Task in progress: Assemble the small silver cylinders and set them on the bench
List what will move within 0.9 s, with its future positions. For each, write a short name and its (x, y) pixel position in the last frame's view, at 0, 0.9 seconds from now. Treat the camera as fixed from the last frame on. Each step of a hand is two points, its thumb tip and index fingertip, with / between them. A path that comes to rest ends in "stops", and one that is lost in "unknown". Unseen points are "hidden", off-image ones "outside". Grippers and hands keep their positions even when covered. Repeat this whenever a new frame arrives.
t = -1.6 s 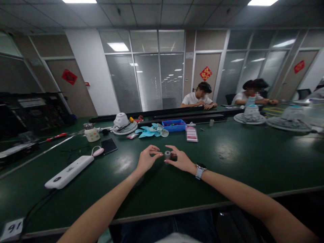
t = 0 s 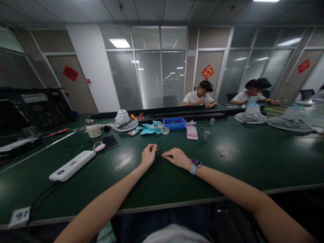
right hand: (132, 158)/(127, 157) (176, 130)/(173, 128)

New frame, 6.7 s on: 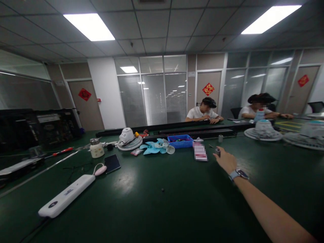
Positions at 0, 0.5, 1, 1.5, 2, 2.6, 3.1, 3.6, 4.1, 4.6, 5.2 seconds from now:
small silver cylinder: (218, 153) (217, 153) (216, 155) (216, 155) (216, 155) (216, 155) (218, 153) (173, 177) (170, 183) (168, 181) (172, 185)
tiny dark metal ring: (163, 190) (163, 190) (163, 190) hidden hidden hidden hidden hidden hidden (170, 176) (167, 182)
right hand: (183, 152)/(186, 147) (183, 154)/(187, 149) (139, 179)/(134, 168) (129, 193)/(123, 193) (178, 147)/(176, 145) (185, 149)/(185, 149) (182, 153)/(185, 149) (142, 176)/(142, 170) (137, 191)/(134, 175) (136, 193)/(134, 169) (136, 195)/(132, 175)

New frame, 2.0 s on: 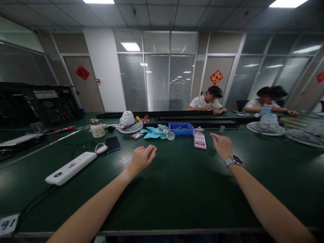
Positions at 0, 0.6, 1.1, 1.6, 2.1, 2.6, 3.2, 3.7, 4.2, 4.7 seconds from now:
small silver cylinder: (220, 145) (220, 145) (222, 144) (177, 162) (172, 168) (169, 166) (173, 169) (219, 144) (223, 150) (223, 150)
tiny dark metal ring: hidden hidden hidden hidden hidden (168, 162) (164, 167) (166, 170) stops
left hand: (122, 150)/(121, 150) (123, 151)/(122, 150) (125, 152)/(124, 151) (135, 159)/(133, 150) (139, 163)/(140, 162) (137, 158)/(136, 160) (132, 165)/(132, 166) (128, 156)/(129, 157) (124, 154)/(126, 153) (123, 154)/(126, 153)
right hand: (179, 136)/(178, 134) (185, 138)/(185, 139) (182, 142)/(186, 139) (141, 159)/(141, 154) (135, 172)/(134, 158) (134, 174)/(134, 153) (134, 176)/(132, 158) (178, 142)/(181, 135) (161, 145)/(163, 136) (134, 169)/(128, 167)

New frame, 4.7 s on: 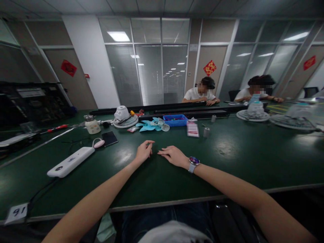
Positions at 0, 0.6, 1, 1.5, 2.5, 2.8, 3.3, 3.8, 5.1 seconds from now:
small silver cylinder: (207, 132) (207, 132) (207, 132) (207, 132) (208, 129) (196, 135) (165, 151) (165, 153) (170, 145)
left hand: (118, 143)/(121, 142) (119, 144)/(121, 143) (120, 145)/(122, 144) (121, 145)/(122, 145) (121, 145)/(122, 145) (121, 145)/(123, 145) (129, 146)/(129, 142) (133, 149)/(133, 147) (125, 149)/(127, 150)
right hand: (129, 155)/(123, 154) (177, 124)/(175, 122) (177, 127)/(175, 125) (175, 126)/(174, 126) (172, 129)/(175, 125) unknown

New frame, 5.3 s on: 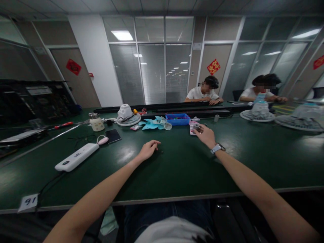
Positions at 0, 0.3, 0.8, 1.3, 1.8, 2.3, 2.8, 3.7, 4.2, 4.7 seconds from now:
small silver cylinder: (196, 129) (209, 131) (208, 131) (208, 131) hidden hidden hidden (209, 130) stops
left hand: (124, 143)/(127, 143) (121, 143)/(124, 146) (118, 142)/(119, 147) stops
right hand: (160, 129)/(163, 127) (173, 131)/(177, 130) (138, 149)/(134, 139) (131, 160)/(125, 154) (168, 128)/(168, 123) (173, 129)/(174, 126) (174, 129)/(175, 128) (175, 129)/(176, 125) (174, 128)/(174, 124) (175, 126)/(174, 124)

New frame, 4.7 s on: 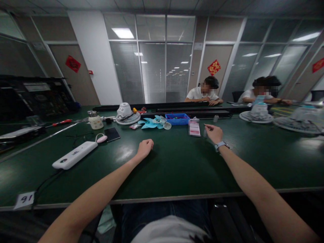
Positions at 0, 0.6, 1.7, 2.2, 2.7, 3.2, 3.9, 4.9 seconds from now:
small silver cylinder: (206, 133) (206, 133) (207, 131) (167, 149) (166, 150) (165, 150) (208, 132) (207, 132)
left hand: (118, 142)/(119, 147) (118, 142)/(119, 147) (117, 143)/(117, 149) (131, 143)/(132, 142) (133, 143)/(133, 142) (127, 153)/(128, 153) (118, 142)/(124, 143) (117, 142)/(122, 143)
right hand: (175, 126)/(174, 124) (176, 127)/(175, 124) (171, 129)/(174, 129) (132, 152)/(132, 146) (131, 155)/(132, 148) (131, 156)/(132, 147) (172, 132)/(177, 129) (132, 153)/(127, 153)

